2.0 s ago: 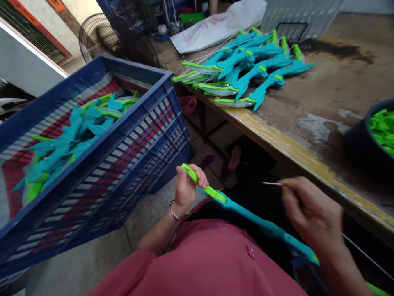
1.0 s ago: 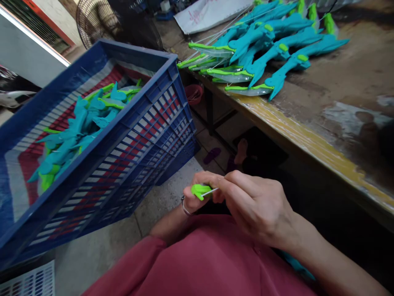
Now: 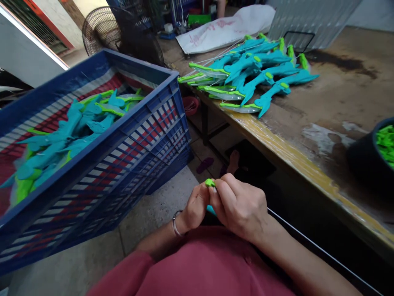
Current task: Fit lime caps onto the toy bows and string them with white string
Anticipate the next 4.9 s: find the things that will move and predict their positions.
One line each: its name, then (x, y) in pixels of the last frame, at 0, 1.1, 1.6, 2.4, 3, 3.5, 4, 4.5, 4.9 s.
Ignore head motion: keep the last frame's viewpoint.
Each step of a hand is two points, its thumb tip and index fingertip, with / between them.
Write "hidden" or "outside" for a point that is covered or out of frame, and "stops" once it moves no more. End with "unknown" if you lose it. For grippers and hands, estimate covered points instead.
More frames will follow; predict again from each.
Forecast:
teal and lime toy bow: (211, 210) (261, 244) (257, 239) (262, 247) (262, 242) (255, 236) (248, 237) (246, 237) (244, 235)
white string: (320, 248) (318, 248) (319, 239) (331, 257) (323, 248) (312, 235) (310, 237) (307, 238) (301, 233)
left hand: (208, 184)/(216, 199) (226, 186)/(227, 184) (225, 181)/(224, 186) (220, 187)/(223, 191) (225, 184)/(224, 192) (228, 182)/(223, 187) stops
right hand: (211, 189)/(214, 193) (262, 168)/(248, 175) (224, 199)/(226, 204) (225, 185)/(228, 188) (234, 187)/(228, 189) (234, 182)/(234, 182) (236, 187)/(230, 189) (236, 187)/(229, 189) (234, 184)/(226, 185)

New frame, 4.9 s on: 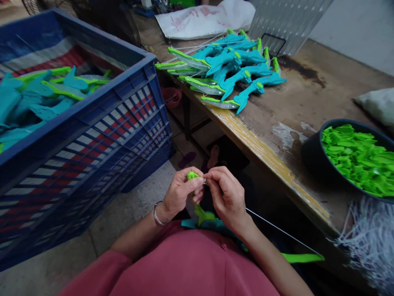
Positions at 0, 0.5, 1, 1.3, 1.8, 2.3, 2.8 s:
teal and lime toy bow: (218, 226) (217, 226) (218, 230) (217, 230) (227, 235) (232, 240) outside
white string: (265, 220) (261, 218) (263, 220) (263, 221) (266, 225) (274, 233) outside
left hand: (204, 179)/(202, 181) (204, 176)/(203, 181) (204, 178)/(202, 183) (203, 178)/(202, 183) (201, 179)/(199, 184) (206, 180)/(202, 186) (202, 188)/(201, 191)
right hand: (210, 178)/(203, 180) (214, 178)/(210, 181) (217, 179)/(213, 182) (214, 184)/(211, 183) (210, 185)/(208, 187) (226, 193)/(225, 202) (204, 225)/(205, 220)

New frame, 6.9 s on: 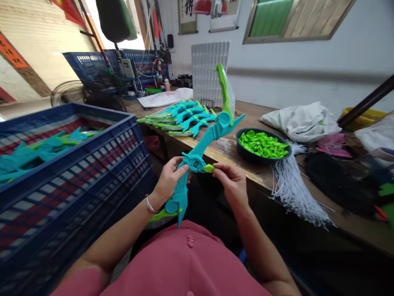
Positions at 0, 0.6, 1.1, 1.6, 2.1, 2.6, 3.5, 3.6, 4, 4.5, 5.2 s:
teal and lime toy bow: (193, 162) (187, 165) (186, 171) (178, 160) (170, 149) (168, 152) (181, 160) (181, 160) (180, 167) (183, 178) (181, 200)
lime cap: (209, 169) (193, 168) (190, 174) (179, 161) (167, 147) hidden hidden hidden hidden hidden hidden
lime cap: hidden hidden hidden hidden hidden hidden (185, 161) (184, 162) (184, 167) (186, 179) (179, 184)
left hand: (191, 165)/(188, 160) (193, 170)/(187, 171) (189, 172)/(185, 173) unknown
right hand: (214, 170)/(214, 166) (197, 167)/(197, 166) (188, 173)/(189, 175) (251, 138)/(251, 141) (247, 140)/(252, 144) (235, 137)/(239, 140) (184, 163)/(187, 159) (183, 164)/(185, 160) (182, 171)/(178, 161) (181, 182)/(188, 176) (178, 202)/(184, 197)

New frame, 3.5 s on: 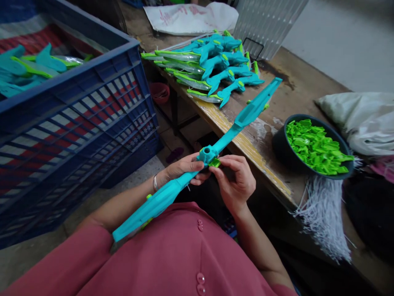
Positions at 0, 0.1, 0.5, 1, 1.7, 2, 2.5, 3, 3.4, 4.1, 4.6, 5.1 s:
teal and lime toy bow: (207, 156) (207, 157) (203, 168) (202, 180) (191, 196) (189, 191) (180, 175) (185, 173) (197, 177) (181, 193) (173, 173) hidden
lime cap: (214, 163) (213, 163) (210, 171) (207, 185) (194, 181) (189, 180) (183, 179) (186, 176) (197, 179) (182, 196) (170, 174) hidden
white string: hidden hidden hidden hidden hidden hidden hidden hidden (289, 177) (208, 179) (216, 187) (214, 179)
left hand: (204, 165)/(215, 160) (205, 167)/(212, 162) (207, 180)/(207, 181) (212, 204)/(201, 197) (201, 211)/(200, 206) (199, 207)/(200, 203) (189, 188)/(178, 191) (179, 175)/(181, 171) (194, 187)/(198, 176) (176, 202)/(181, 192) (169, 180)/(175, 172) unknown
right hand: (212, 166)/(219, 162) (210, 166)/(215, 162) (205, 175)/(202, 158) (200, 191)/(210, 178) (188, 202)/(196, 195) (185, 198)/(192, 191) (299, 189)/(302, 192) (301, 189)/(305, 195) (229, 191)/(228, 192) (234, 164)/(232, 165) (262, 172)/(260, 174) (250, 175)/(247, 171)

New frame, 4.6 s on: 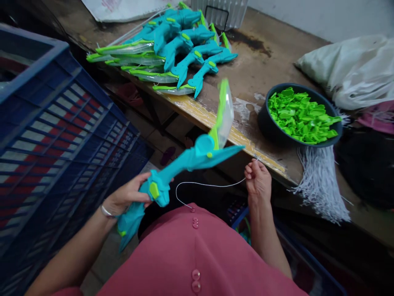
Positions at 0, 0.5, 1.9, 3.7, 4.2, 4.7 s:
teal and lime toy bow: (158, 187) hidden (85, 210) (183, 209) (170, 215) (158, 216)
lime cap: (154, 190) hidden (86, 217) hidden hidden hidden
white string: (209, 185) (203, 182) (183, 184) (228, 194) (104, 227) (121, 219)
right hand: (251, 159)/(251, 161) (237, 168)/(234, 165) (191, 156)/(191, 153) (189, 172)/(184, 173) (122, 210)/(108, 221) (115, 217)/(103, 228)

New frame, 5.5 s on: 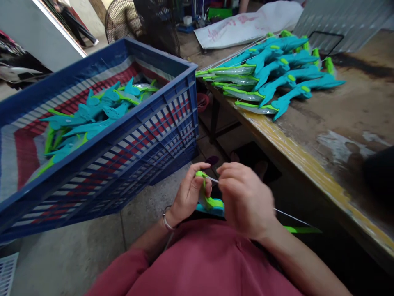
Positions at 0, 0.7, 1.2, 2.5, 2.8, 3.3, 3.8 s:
teal and lime toy bow: (219, 211) (226, 214) (231, 213) (226, 217) (227, 219) (227, 222) (231, 220)
white string: (283, 214) (266, 192) (268, 197) (268, 197) (270, 198) (268, 198) (281, 200)
left hand: (202, 177)/(210, 168) (209, 180)/(214, 183) (209, 181)/(213, 187) (213, 180)/(211, 189) stops
right hand: (226, 184)/(217, 190) (214, 181)/(214, 182) (207, 187)/(220, 190) (217, 188)/(211, 183) (219, 187)/(213, 186) (216, 189)/(216, 183) (227, 190)/(226, 195)

